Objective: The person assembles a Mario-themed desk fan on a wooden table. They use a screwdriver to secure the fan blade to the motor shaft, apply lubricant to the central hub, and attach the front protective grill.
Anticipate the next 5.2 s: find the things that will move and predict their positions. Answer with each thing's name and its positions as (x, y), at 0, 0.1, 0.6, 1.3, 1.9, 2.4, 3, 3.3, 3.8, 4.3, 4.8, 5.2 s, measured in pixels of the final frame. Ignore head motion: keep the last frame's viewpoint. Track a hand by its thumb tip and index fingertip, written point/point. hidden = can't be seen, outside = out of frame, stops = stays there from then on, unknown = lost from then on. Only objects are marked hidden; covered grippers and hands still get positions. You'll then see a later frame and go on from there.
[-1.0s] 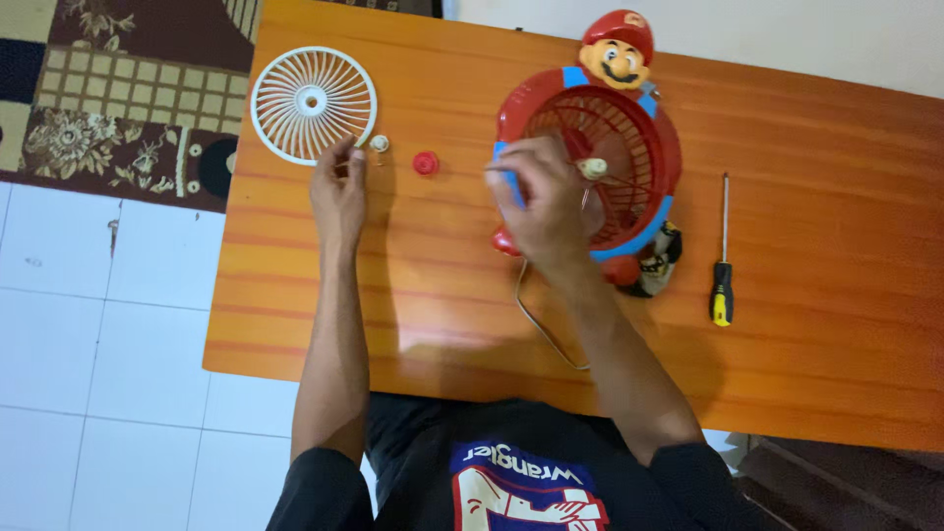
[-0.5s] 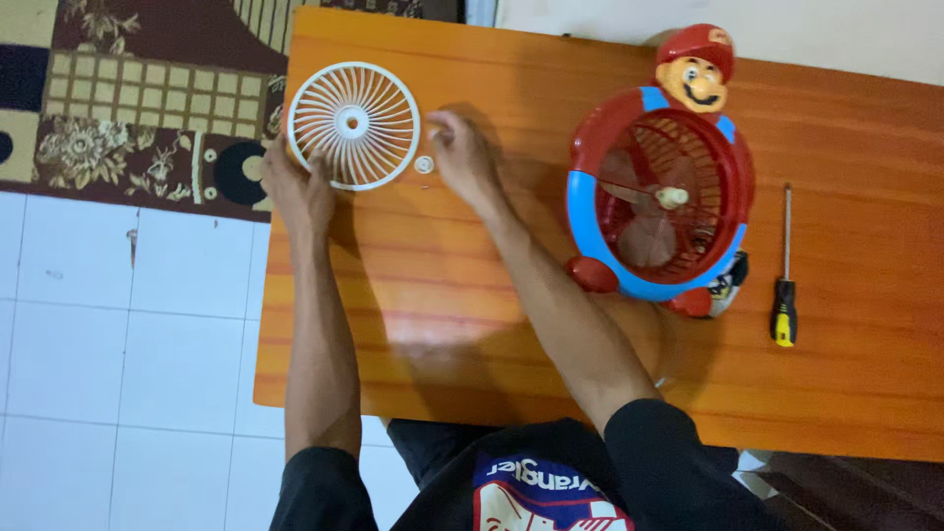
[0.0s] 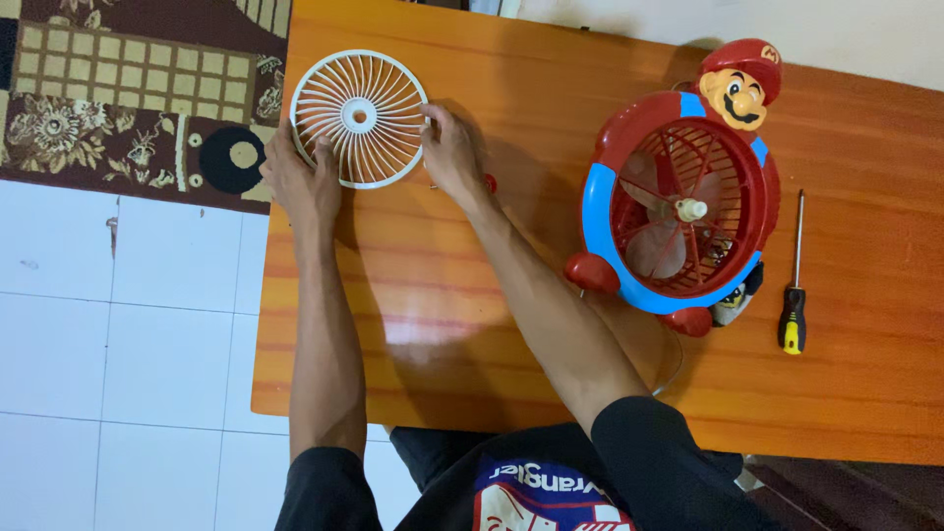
white round fan grill: (358, 117) (358, 113) (362, 107) (557, 94) (697, 187) (692, 189) (678, 194) (686, 188) (681, 186) (700, 189) stops
small white plastic hub nut: (434, 153) (434, 153) (434, 153) (434, 153) (434, 153) (434, 153) (434, 153) (434, 153) (434, 153) (443, 146) (491, 138) (692, 195)
red and blue Mario desk fan: (681, 202) (681, 202) (681, 202) (681, 202) (681, 202) (681, 202) (670, 189) (675, 188) (675, 186) (696, 190) stops
left hand: (324, 141)/(284, 120) (326, 147)/(290, 121) (337, 143)/(301, 121) (485, 148)/(451, 100) (639, 210)/(636, 155) (644, 208)/(637, 163) (662, 219)/(666, 166) (670, 215)/(663, 162) (659, 210)/(638, 149) (455, 150)/(446, 129) (495, 138)/(495, 124) (670, 203)/(682, 181)
right hand: (425, 119)/(426, 101) (424, 129)/(427, 106) (417, 135)/(430, 104) (601, 134)/(658, 85) (708, 214)/(745, 199) (698, 211)/(755, 186) (656, 217)/(673, 171) (674, 209)/(679, 162) (663, 219)/(699, 165) (666, 214)/(697, 171) (681, 200)/(701, 171) (690, 213)/(711, 176)

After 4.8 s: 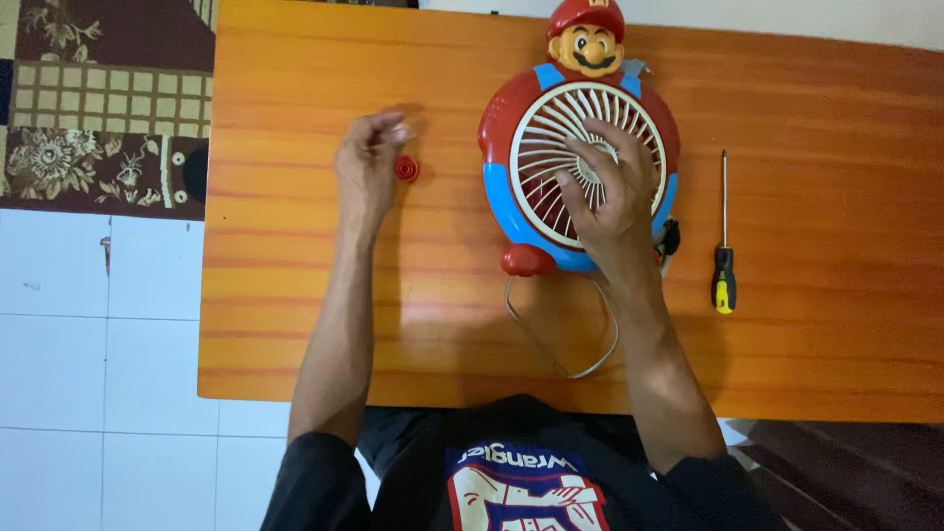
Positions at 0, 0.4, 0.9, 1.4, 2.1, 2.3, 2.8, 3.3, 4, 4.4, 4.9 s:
small white plastic hub nut: (398, 133) (570, 168) (608, 154) (600, 162) (601, 157) (603, 158) (600, 161) (606, 159) (619, 159) stops
left hand: (401, 132)/(399, 119) (547, 178)/(554, 155) (584, 153)/(594, 140) (584, 162)/(596, 149) (575, 160)/(585, 147) (577, 167)/(583, 150) (576, 162)/(578, 148) (579, 164)/(579, 144) (573, 150)/(565, 100) (578, 153)/(566, 96) (585, 151)/(567, 92)
right hand: (561, 174)/(573, 143) (563, 186)/(577, 146) (595, 170)/(605, 136) (598, 151)/(602, 154) (592, 166)/(600, 151) (591, 167)/(599, 150) (588, 167)/(600, 151) (588, 165)/(601, 151) (601, 157)/(626, 110) (595, 159)/(624, 109) (587, 158)/(618, 108)

